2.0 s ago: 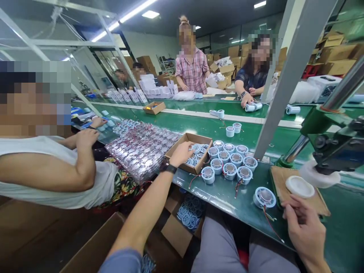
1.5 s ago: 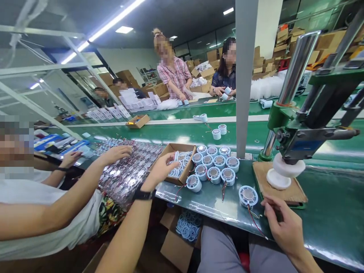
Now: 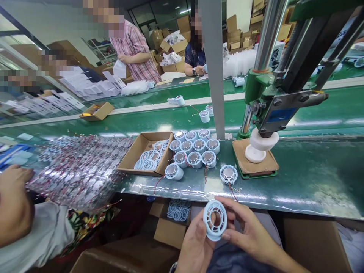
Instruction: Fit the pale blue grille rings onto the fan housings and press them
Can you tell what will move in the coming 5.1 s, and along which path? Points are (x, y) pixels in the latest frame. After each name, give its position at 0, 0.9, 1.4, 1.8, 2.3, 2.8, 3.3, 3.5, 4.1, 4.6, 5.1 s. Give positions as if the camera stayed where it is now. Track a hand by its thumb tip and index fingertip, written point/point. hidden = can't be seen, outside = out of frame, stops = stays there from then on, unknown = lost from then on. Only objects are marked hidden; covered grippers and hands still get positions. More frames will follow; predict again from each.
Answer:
pale blue grille ring: (213, 226) (171, 220) hidden hidden hidden hidden hidden hidden hidden hidden hidden
pale blue grille ring: (216, 218) (206, 225) (171, 231) (197, 234) (202, 227) (214, 228) (215, 229) (211, 226) (214, 225) (217, 228) (212, 234)
left hand: (201, 222)/(220, 212) (164, 220)/(176, 211) (178, 240)/(165, 219) (206, 261)/(185, 214) (216, 251)/(184, 216) (221, 258)/(209, 207) (226, 262)/(210, 211) (223, 250)/(207, 209) (196, 224)/(205, 208) (210, 242)/(208, 208) (203, 233)/(210, 235)
right hand: (219, 234)/(213, 199) (206, 250)/(205, 213) (187, 224)/(180, 215) (199, 233)/(193, 214) (213, 219)/(211, 198) (223, 213)/(218, 189) (225, 214)/(217, 189) (220, 238)/(213, 208) (219, 237)/(215, 211) (225, 235)/(222, 214) (226, 235)/(212, 229)

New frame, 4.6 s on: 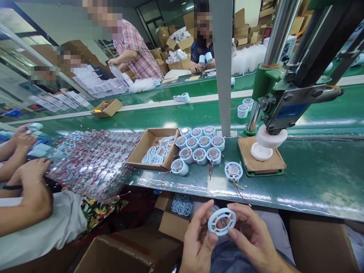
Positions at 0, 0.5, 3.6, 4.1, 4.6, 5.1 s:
pale blue grille ring: (222, 221) (217, 227) hidden hidden hidden hidden
pale blue grille ring: hidden hidden hidden (156, 144) (195, 196) (187, 218)
pale blue grille ring: hidden hidden hidden (153, 149) (187, 203) (174, 234)
pale blue fan housing with wires: hidden hidden hidden hidden (295, 225) (224, 159)
pale blue fan housing with wires: hidden hidden hidden hidden (274, 198) (235, 149)
left hand: (215, 234)/(213, 202) (208, 225)/(214, 228) (167, 138)/(166, 137) (155, 142)/(160, 136) (186, 190)/(199, 179) (175, 211)/(191, 197)
right hand: (229, 229)/(226, 209) (230, 229)/(218, 221) unknown

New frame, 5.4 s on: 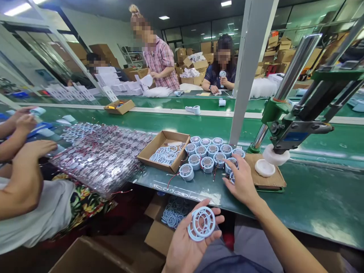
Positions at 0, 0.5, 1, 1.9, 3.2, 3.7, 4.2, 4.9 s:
pale blue grille ring: (204, 221) (223, 222) (230, 227) (230, 232) (238, 227) (234, 227) (221, 220) (223, 217)
pale blue grille ring: (197, 229) (217, 229) (221, 231) (220, 234) (203, 184) stops
pale blue fan housing with wires: (239, 181) (239, 181) (239, 181) (239, 181) (239, 181) (239, 181) (237, 180) (245, 194)
left hand: (193, 211)/(207, 201) (214, 212)/(223, 203) (216, 217)/(228, 204) (221, 227)/(225, 206) (230, 232)/(228, 212) (226, 238)/(218, 213) (225, 232)/(214, 206) (229, 228)/(218, 203)
right hand: (227, 176)/(224, 161) (225, 237)/(226, 206) (227, 253)/(231, 210) (222, 260)/(235, 216) (237, 255)/(240, 210) (247, 232)/(246, 205) (234, 187)/(236, 173) (242, 197)/(245, 187)

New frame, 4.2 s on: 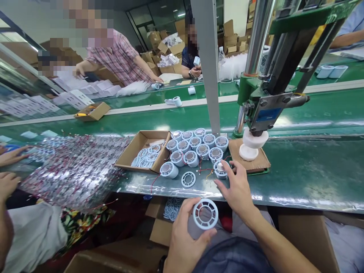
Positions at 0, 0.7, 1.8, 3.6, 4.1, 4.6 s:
pale blue grille ring: (205, 214) (202, 211) (224, 182) hidden hidden hidden
pale blue fan housing with wires: (221, 170) (230, 181) (225, 188) (248, 150) (292, 154) (292, 154)
press lever with red knob: (318, 55) (318, 55) (318, 55) (326, 23) hidden hidden
left hand: (210, 225)/(198, 201) (212, 221)/(199, 198) (226, 190)/(221, 175) (257, 153)/(253, 137) (201, 180)/(204, 173) (197, 183)/(194, 181)
right hand: (218, 177)/(219, 163) (227, 185)/(229, 175) (230, 192)/(232, 171) outside unknown

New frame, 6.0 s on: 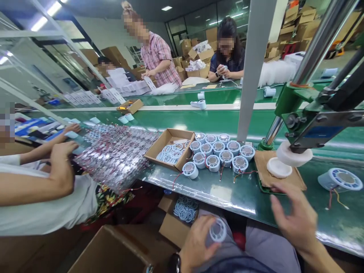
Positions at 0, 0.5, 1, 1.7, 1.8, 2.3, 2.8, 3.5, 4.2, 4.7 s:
pale blue grille ring: hidden hidden hidden (221, 195) (221, 193) (239, 225) (240, 226) (238, 228) hidden hidden
pale blue fan housing with wires: (239, 165) (239, 165) (239, 165) (248, 191) stops
left hand: (215, 236)/(213, 215) (161, 178)/(165, 176) (176, 145)/(174, 147) (217, 199)/(220, 185) (218, 199)/(221, 185) (244, 251)/(226, 208) (245, 255)/(223, 208) (247, 255)/(222, 206) (187, 207)/(182, 199) (175, 146)/(173, 146)
right hand: (275, 195)/(274, 182) (241, 190)/(235, 187) (243, 190)/(235, 189) (248, 194)/(239, 191) (251, 199)/(241, 193) (251, 234)/(237, 213) (250, 234)/(237, 214) (247, 232)/(232, 209) (264, 201)/(257, 193) (245, 195)/(239, 185)

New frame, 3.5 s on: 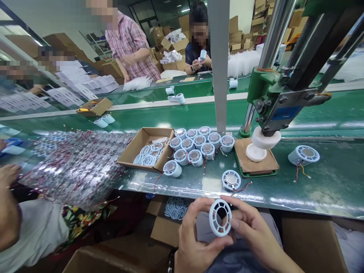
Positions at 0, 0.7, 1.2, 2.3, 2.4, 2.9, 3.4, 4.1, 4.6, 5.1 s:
pale blue grille ring: hidden hidden hidden (217, 216) (217, 218) (217, 223) (217, 225) (220, 237) (221, 238) (198, 227)
left hand: (230, 241)/(201, 200) (175, 206)/(169, 199) (153, 146)/(151, 145) (222, 236)/(207, 194) (223, 237)/(209, 196) (225, 245)/(210, 202) (226, 248)/(209, 208) (223, 251)/(210, 217) (225, 254)/(216, 218) (199, 239)/(195, 215)
right hand: (229, 219)/(216, 200) (245, 185)/(239, 179) (228, 183)/(223, 174) (227, 221)/(220, 200) (227, 223)/(223, 196) (232, 224)/(230, 193) (233, 220)/(227, 194) (228, 236)/(219, 222) (231, 238)/(218, 227) (228, 211)/(217, 201)

